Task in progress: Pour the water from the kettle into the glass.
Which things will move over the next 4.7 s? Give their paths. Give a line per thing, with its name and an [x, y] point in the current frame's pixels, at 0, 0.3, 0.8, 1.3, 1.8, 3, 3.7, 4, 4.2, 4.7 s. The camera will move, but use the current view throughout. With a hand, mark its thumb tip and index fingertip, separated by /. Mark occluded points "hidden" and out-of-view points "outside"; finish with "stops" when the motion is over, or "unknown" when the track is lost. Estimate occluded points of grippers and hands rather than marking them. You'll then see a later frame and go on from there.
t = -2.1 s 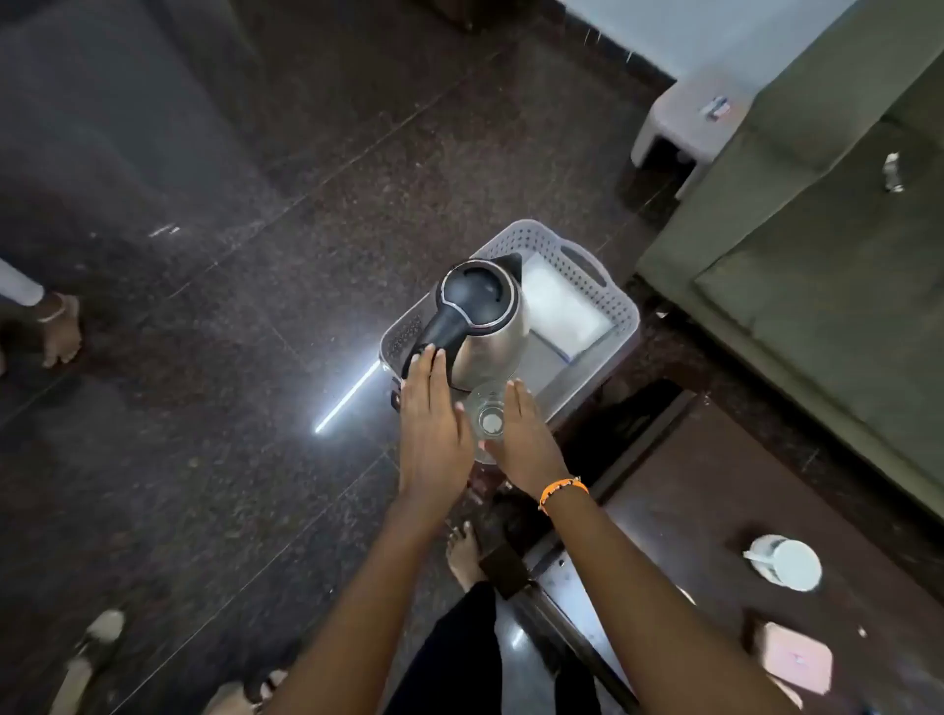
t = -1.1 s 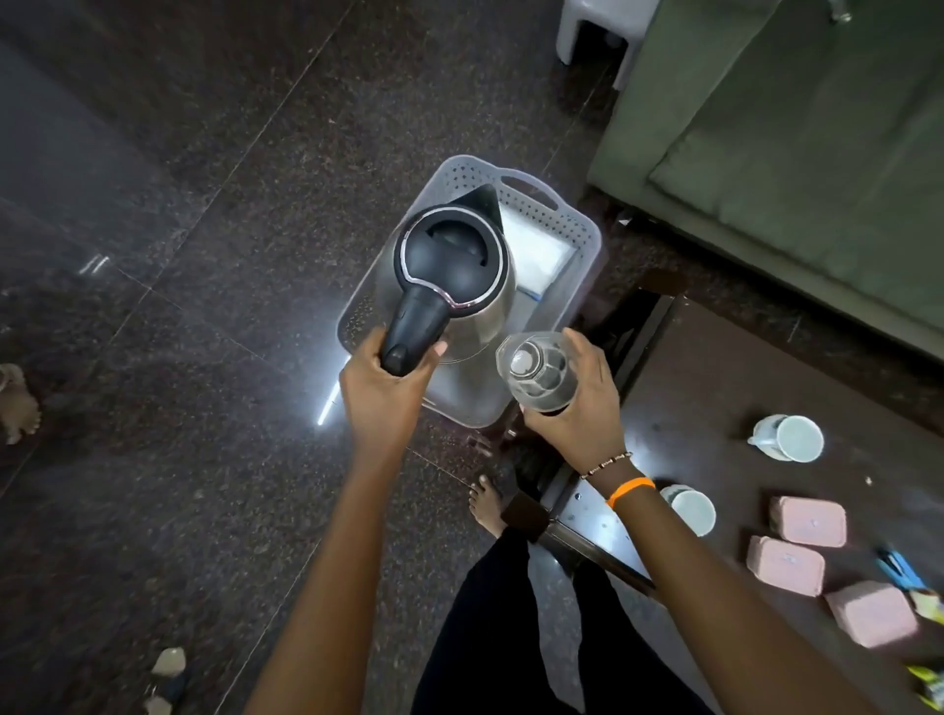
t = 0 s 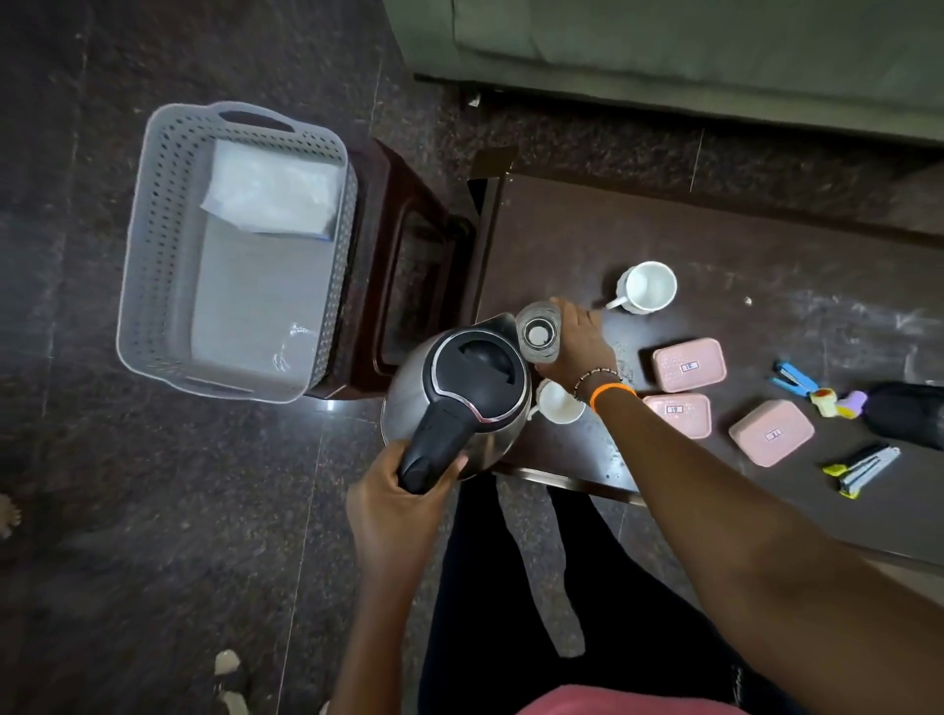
steel kettle with black lid and handle: [460, 395] [478, 403] [518, 406] [520, 409] [502, 416] [512, 408] [520, 402] [520, 404] stops
left hand: [465, 463]/[435, 480] [481, 460]/[450, 482] [516, 429]/[480, 456] [523, 421]/[482, 455] [509, 428]/[471, 456] [516, 412]/[479, 436] [521, 405]/[488, 427] stops
right hand: [536, 364]/[554, 302] [553, 371]/[567, 306] [569, 360]/[558, 301] [564, 359]/[556, 303] stops

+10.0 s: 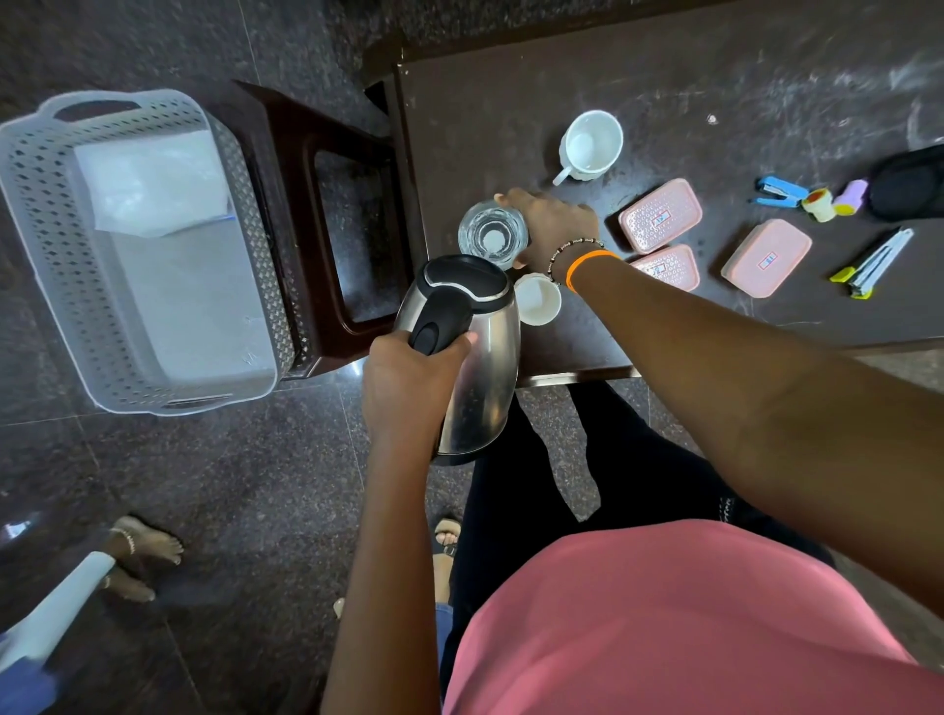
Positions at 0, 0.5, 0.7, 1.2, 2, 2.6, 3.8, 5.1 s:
left hand: [474, 330]/[444, 363] [474, 324]/[442, 357] [475, 324]/[443, 356] [475, 320]/[443, 349] stops

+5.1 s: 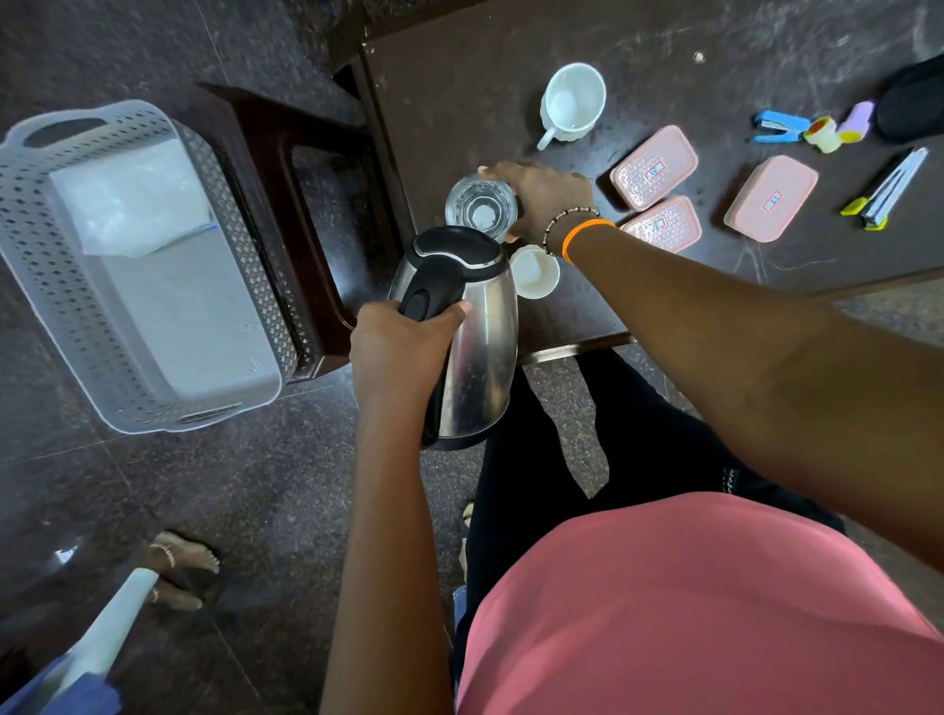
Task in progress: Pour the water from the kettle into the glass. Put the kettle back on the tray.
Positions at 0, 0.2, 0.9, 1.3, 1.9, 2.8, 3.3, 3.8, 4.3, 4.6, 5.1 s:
steel kettle with black lid and handle: [456, 329] [458, 329] [453, 327] [451, 325] [454, 324] [458, 322] [446, 301] [406, 309] [187, 329] [99, 317] [145, 292]
left hand: [468, 296]/[438, 328] [469, 296]/[440, 327] [466, 291]/[433, 322] [464, 290]/[432, 320] [468, 289]/[439, 316] [474, 288]/[444, 314] [462, 338]/[423, 367] [401, 417]/[373, 426] [125, 544]/[104, 589] [1, 491]/outside [66, 415]/[43, 419]
right hand: [496, 217]/[488, 173] [496, 217]/[488, 173] [497, 222]/[487, 172] [497, 223]/[488, 173] [500, 222]/[489, 172] [498, 223]/[486, 171] [507, 228]/[485, 169] [496, 271]/[482, 211] [320, 335]/[289, 310] [258, 304]/[252, 248] [256, 305]/[260, 275]

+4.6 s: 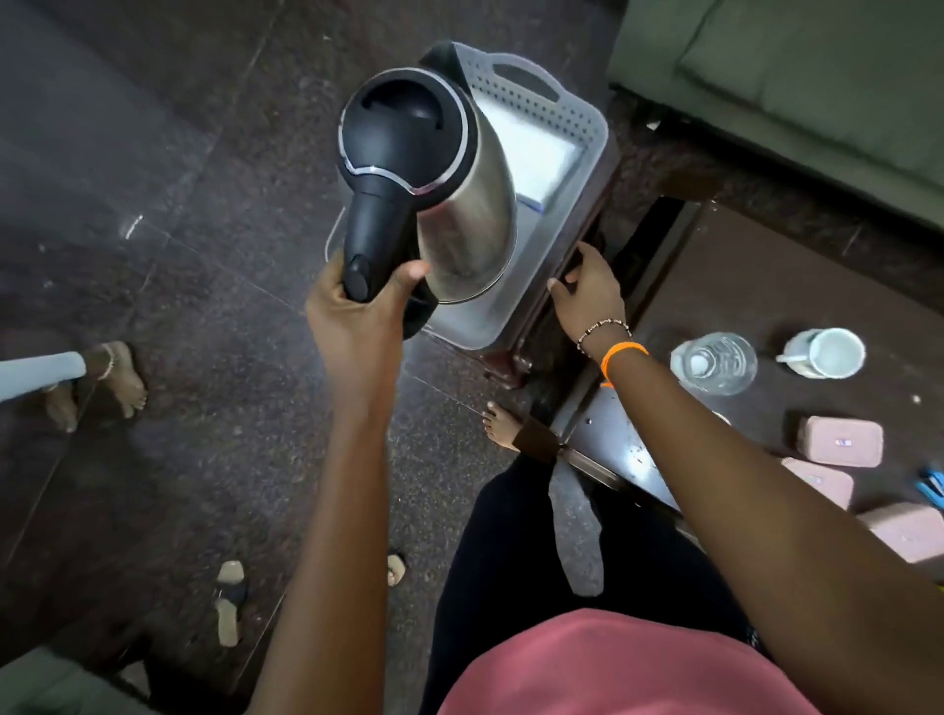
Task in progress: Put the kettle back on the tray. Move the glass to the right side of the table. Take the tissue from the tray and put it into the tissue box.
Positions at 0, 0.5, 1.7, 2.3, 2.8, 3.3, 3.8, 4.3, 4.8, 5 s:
steel kettle with black lid and handle: [425, 189] [419, 192] [397, 209] stops
clear drinking glass: [715, 364] [715, 364] [701, 360] [910, 412] [916, 406] [923, 415] stops
clear zip bag of tissues with blue seal: [528, 152] [528, 152] [528, 152] [528, 152] [528, 152] [528, 152] [528, 152] [528, 152] [555, 127] [635, 226]
left hand: [424, 255]/[393, 268] [394, 232]/[372, 219] [673, 407]/[682, 389] [882, 434]/[905, 427] [913, 435]/[940, 428] [877, 411]/[905, 401] [567, 287]/[587, 276] [498, 251]/[508, 243] [548, 214]/[548, 216] [665, 259]/[655, 267]
right hand: [552, 283]/[579, 247] [522, 278]/[539, 263] [709, 393]/[713, 330] [904, 441]/outside [913, 427]/outside [893, 413]/outside [595, 279]/[588, 243] [522, 215]/[523, 205] [597, 207]/[590, 182] [671, 301]/[697, 274]

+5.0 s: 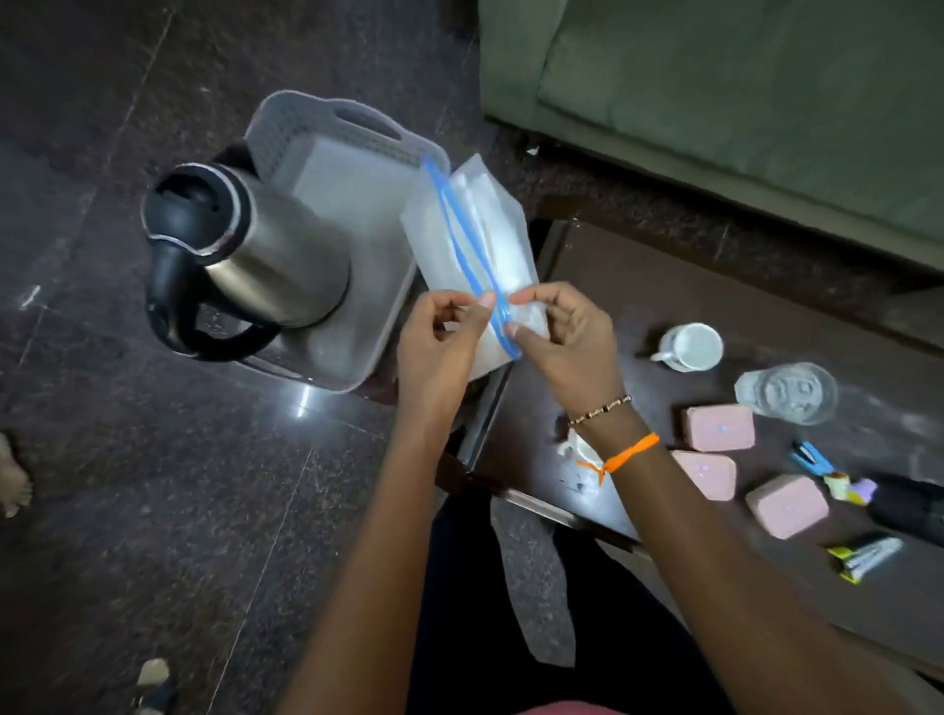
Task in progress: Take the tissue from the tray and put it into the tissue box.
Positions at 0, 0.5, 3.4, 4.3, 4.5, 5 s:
clear zip bag of tissues with blue seal: [470, 258] [710, 409] [828, 479] [791, 500] [764, 486] [771, 439]
folded white tissue: hidden hidden [924, 530] outside outside outside
left hand: [486, 291]/[478, 300] [737, 483]/[761, 495] [804, 465]/[821, 448] [761, 513]/[739, 491] [730, 503]/[736, 495] [767, 543]/[809, 496]
right hand: [507, 329]/[515, 303] [773, 469]/[748, 471] outside/[942, 517] outside outside outside

